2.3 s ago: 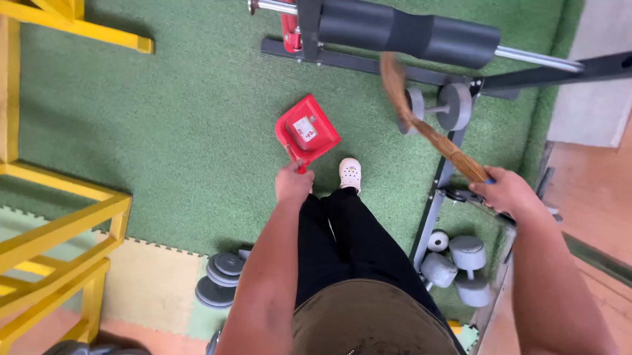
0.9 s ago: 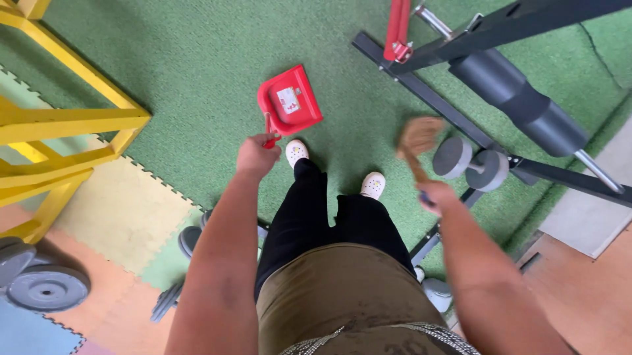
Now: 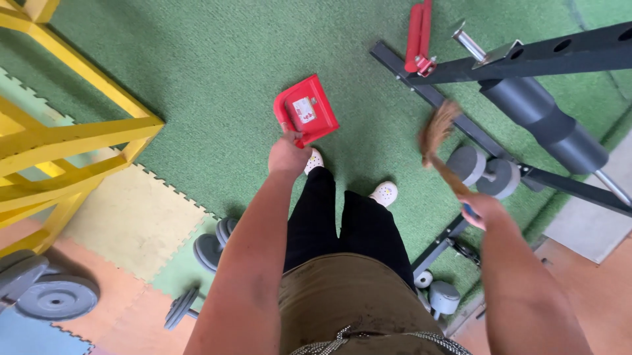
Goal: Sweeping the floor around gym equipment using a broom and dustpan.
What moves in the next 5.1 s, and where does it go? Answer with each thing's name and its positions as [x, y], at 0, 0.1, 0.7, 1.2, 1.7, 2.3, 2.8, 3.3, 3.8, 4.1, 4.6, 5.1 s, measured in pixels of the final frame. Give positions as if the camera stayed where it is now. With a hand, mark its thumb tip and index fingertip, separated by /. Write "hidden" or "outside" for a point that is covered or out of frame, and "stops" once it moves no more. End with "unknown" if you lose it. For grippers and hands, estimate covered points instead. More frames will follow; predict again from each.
red long-handled dustpan: [305, 111] [305, 113] [293, 108] [279, 44] [274, 11] [276, 4] [267, 21] [278, 8] [279, 31] outside outside outside
straw broom with blue handle tip: [434, 158] [412, 153] [353, 121] outside [333, 37] outside [309, 34] outside [308, 30] outside outside outside
left hand: [309, 149]/[300, 136] [303, 149]/[296, 138] [257, 141]/[256, 131] [282, 92]/[276, 86] [278, 63]/[271, 59] [282, 48]/[273, 44] [281, 49]/[275, 47] [283, 48]/[273, 45] [286, 57]/[279, 51] [262, 26]/[257, 20] outside outside
right hand: [458, 196]/[463, 198] [420, 177]/[426, 179] [446, 182]/[450, 151] outside [380, 85]/[382, 71] outside [375, 54]/[371, 34] outside [360, 52]/[362, 50] outside outside outside

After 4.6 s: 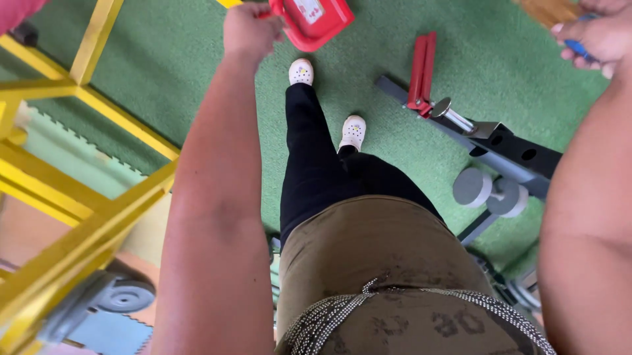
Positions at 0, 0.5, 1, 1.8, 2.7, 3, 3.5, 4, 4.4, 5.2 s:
red long-handled dustpan: [311, 16] outside outside outside outside outside outside outside outside outside
straw broom with blue handle tip: [548, 10] outside outside outside outside outside outside outside outside outside
left hand: [282, 21]/[279, 15] outside outside outside outside outside outside outside outside outside
right hand: [557, 28]/[574, 3] outside outside outside [577, 26]/[574, 37] outside outside outside outside outside

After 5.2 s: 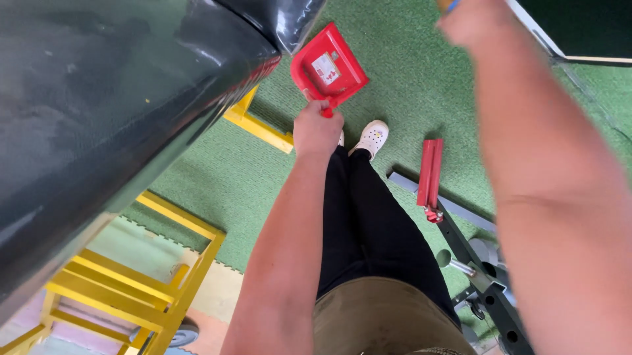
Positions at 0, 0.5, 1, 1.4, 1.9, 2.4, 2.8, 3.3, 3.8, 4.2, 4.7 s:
red long-handled dustpan: [327, 69] [322, 78] [329, 81] [319, 98] [279, 121] [287, 138] [396, 107] [500, 18] outside outside outside
straw broom with blue handle tip: [446, 5] [403, 76] [383, 63] [401, 112] [358, 45] [336, 159] [513, 176] [603, 171] [483, 70] [582, 107] [566, 72]
left hand: [335, 114]/[326, 103] [330, 116]/[321, 105] [329, 120]/[319, 110] [284, 157]/[281, 146] [263, 175]/[260, 168] [258, 191]/[256, 181] [320, 154]/[320, 139] [443, 66]/[447, 50] [485, 33]/[484, 14] outside outside
right hand: [442, 27]/[455, 10] [483, 145]/[490, 112] [401, 136]/[412, 115] [490, 192]/[501, 158] [384, 121]/[388, 114] [410, 223]/[406, 190] [565, 301]/[587, 269] [584, 235]/[581, 233] [473, 150]/[490, 139] [625, 230]/[627, 213] [516, 116]/[513, 126]

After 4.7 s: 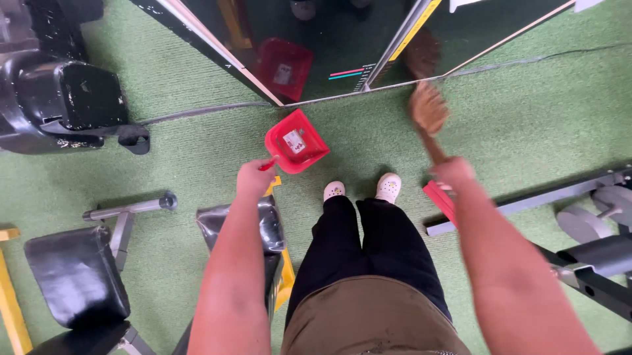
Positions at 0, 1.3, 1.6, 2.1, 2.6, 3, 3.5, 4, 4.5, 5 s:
red long-handled dustpan: [295, 142] [501, 114] [538, 107] [542, 94] [535, 87] [534, 84] [531, 88] [533, 97] outside outside
straw broom with blue handle tip: [428, 130] [556, 194] [503, 168] [597, 154] [580, 115] [561, 128] [606, 146] [557, 127] outside outside
left hand: [273, 169]/[272, 162] [451, 126]/[449, 117] [511, 125]/[507, 116] [496, 92]/[487, 85] [507, 105]/[498, 96] [508, 103]/[500, 95] [507, 109]/[499, 100] [497, 94]/[490, 88] [590, 87]/[581, 78] outside
right hand: [429, 172]/[437, 173] [522, 237]/[528, 243] [476, 203]/[483, 206] [630, 242]/outside [548, 159]/[552, 157] [596, 196]/[601, 180] [561, 175]/[576, 182] [567, 193]/[565, 189] outside outside/[628, 220]

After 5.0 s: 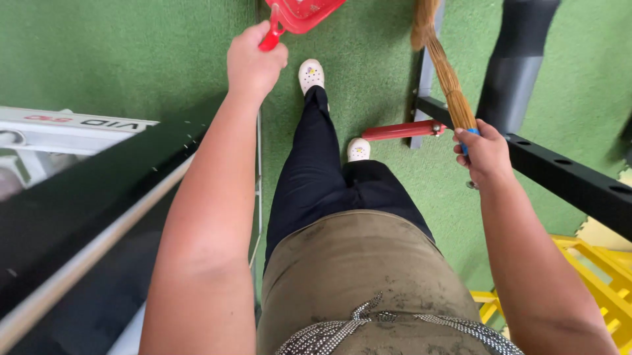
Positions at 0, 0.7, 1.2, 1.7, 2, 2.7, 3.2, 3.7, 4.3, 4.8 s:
red long-handled dustpan: [301, 12] outside outside outside outside outside outside outside outside outside
straw broom with blue handle tip: [436, 51] outside outside outside outside outside outside outside outside outside
left hand: [281, 48]/[276, 33] outside outside outside outside outside outside outside outside outside
right hand: [458, 130]/[462, 120] [406, 59]/[415, 39] [427, 12]/[443, 1] [404, 11]/outside outside outside outside outside outside outside

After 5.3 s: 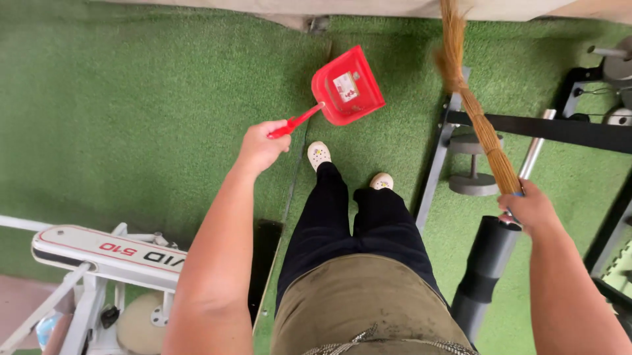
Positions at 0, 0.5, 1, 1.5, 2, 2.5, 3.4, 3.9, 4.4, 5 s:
red long-handled dustpan: [346, 89] [288, 65] [279, 61] [279, 61] [277, 60] [280, 59] [281, 61] [278, 60] [279, 63] [254, 99]
straw broom with blue handle tip: [470, 102] [356, 77] [425, 85] [348, 86] [424, 85] [360, 68] [404, 49] [391, 80] [367, 95] [303, 86]
left hand: [288, 141]/[287, 123] [291, 113]/[284, 100] [283, 106]/[277, 93] [285, 106]/[278, 94] [287, 100]/[280, 88] [288, 100]/[281, 88] [288, 96]/[281, 86] [283, 97]/[276, 86] [284, 101]/[277, 90] [242, 162]/[238, 150]
right hand: [499, 201]/[505, 185] [373, 144]/[382, 119] [473, 183]/[489, 155] [371, 148]/[379, 127] [491, 171]/[501, 150] [380, 133]/[394, 109] [401, 109]/[419, 97] [462, 169]/[476, 141] [378, 147]/[388, 135] [428, 105]/[432, 61]

